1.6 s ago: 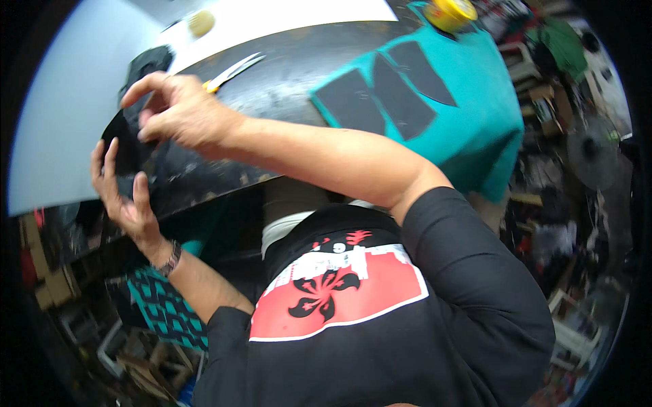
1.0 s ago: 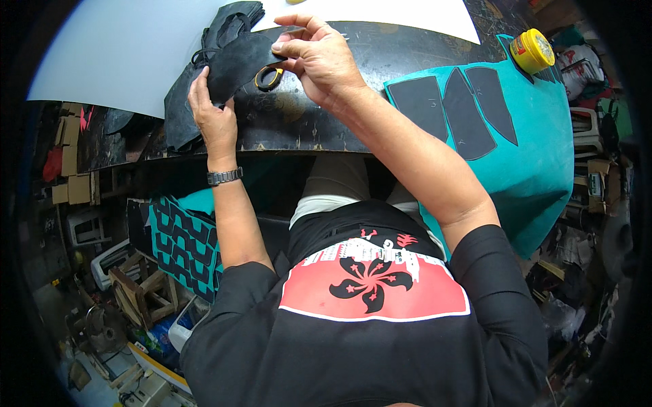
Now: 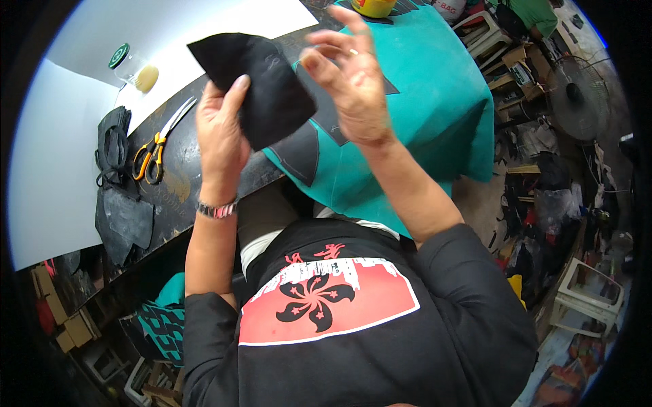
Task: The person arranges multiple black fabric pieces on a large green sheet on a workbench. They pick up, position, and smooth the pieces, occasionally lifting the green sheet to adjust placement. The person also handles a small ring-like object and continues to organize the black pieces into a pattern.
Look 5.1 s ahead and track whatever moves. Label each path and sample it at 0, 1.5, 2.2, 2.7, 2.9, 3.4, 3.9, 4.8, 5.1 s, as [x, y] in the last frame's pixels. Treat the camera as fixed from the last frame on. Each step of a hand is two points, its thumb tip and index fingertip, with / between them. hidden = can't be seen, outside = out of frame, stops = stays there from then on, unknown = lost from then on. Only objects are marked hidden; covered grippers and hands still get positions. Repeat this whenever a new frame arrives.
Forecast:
black curved fabric piece: [260, 86] [396, 48] [396, 51] [395, 50] [394, 51] [392, 52] [399, 46] [405, 57] [394, 56]
left hand: [240, 76]/[237, 59] [335, 31]/[333, 26] [335, 35]/[328, 24] [335, 34]/[329, 26] [335, 34]/[330, 26] [335, 35]/[336, 24] [382, 102]/[384, 73] [380, 60]/[378, 38] [368, 76]/[363, 49]
right hand: [294, 61]/[335, 9] [398, 67]/[414, 47] [400, 66]/[420, 42] [396, 67]/[415, 37] [395, 71]/[410, 40] [392, 71]/[403, 38] [397, 64]/[418, 35] [376, 102]/[387, 73] [376, 100]/[387, 67]

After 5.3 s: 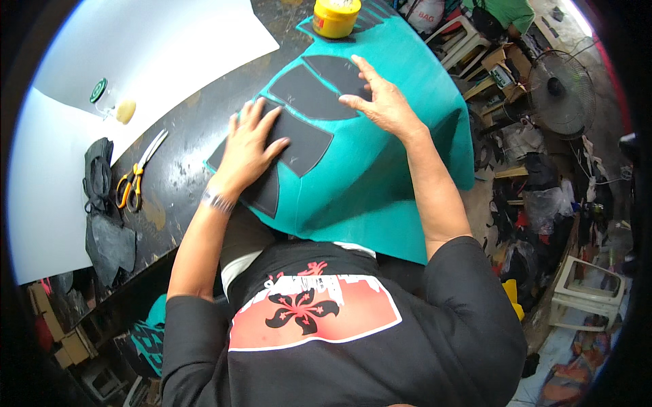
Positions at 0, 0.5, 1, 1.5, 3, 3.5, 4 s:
large green sheet: [372, 163] [368, 167] [351, 153] [346, 155] [304, 150] [299, 154] [299, 154]
left hand: [281, 140]/[276, 109] [247, 204]/[270, 178] [218, 153]/[230, 135] [212, 120]/[223, 103] [268, 201]/[282, 191] [119, 239]/[96, 238] [115, 245]/[103, 240]
right hand: [342, 97]/[358, 58] [358, 238]/[369, 207] [376, 86]/[390, 61] [342, 69]/[362, 42] [302, 97]/[308, 59] [198, 217]/[167, 199] [160, 273]/[117, 254]

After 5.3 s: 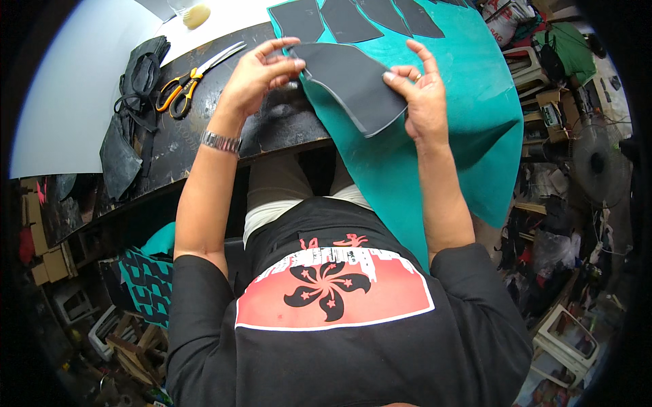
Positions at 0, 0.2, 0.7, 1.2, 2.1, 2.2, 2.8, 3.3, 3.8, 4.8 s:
black angular fabric piece: [351, 84] [344, 92] [365, 108] [339, 78] [356, 133] [347, 122] [356, 89] [234, 65] [137, 152] [137, 152]
left hand: [300, 64]/[300, 42] [309, 52]/[301, 31] [300, 83]/[316, 67] [331, 96]/[322, 74] [320, 96]/[324, 82] [317, 101]/[313, 75] [334, 115]/[324, 93] [155, 125]/[153, 103] [113, 138]/[112, 124] [132, 117]/[137, 113]
right hand: [384, 76]/[406, 42] [371, 96]/[393, 61] [399, 84]/[389, 35] [369, 60]/[388, 37] [371, 110]/[355, 56] [370, 96]/[356, 52] [352, 48]/[366, 6] [242, 82]/[231, 10] [171, 47]/[153, 30] [154, 54]/[160, 26]

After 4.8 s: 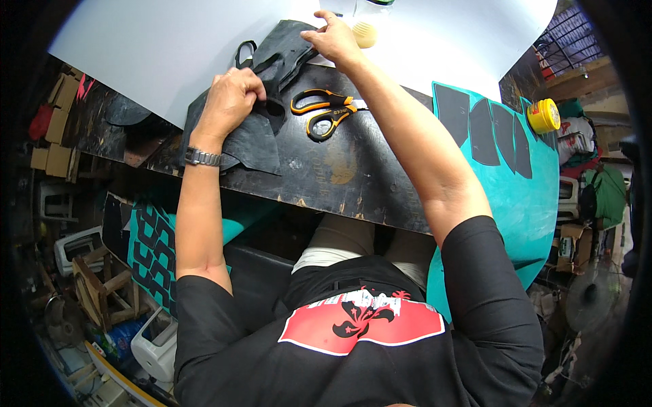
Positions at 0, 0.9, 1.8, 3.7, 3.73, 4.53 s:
black scuffed fabric piece: [288, 44] [278, 39] [453, 224] [452, 195] [452, 196] [451, 190]
left hand: [248, 90]/[255, 90] [289, 70]/[260, 23] [450, 183]/[454, 172] [442, 161]/[440, 136] [442, 161]/[440, 135] [443, 157]/[439, 130]
right hand: [298, 38]/[316, 13] [291, 31]/outside [460, 225]/[492, 186] [468, 207]/[486, 187] stops

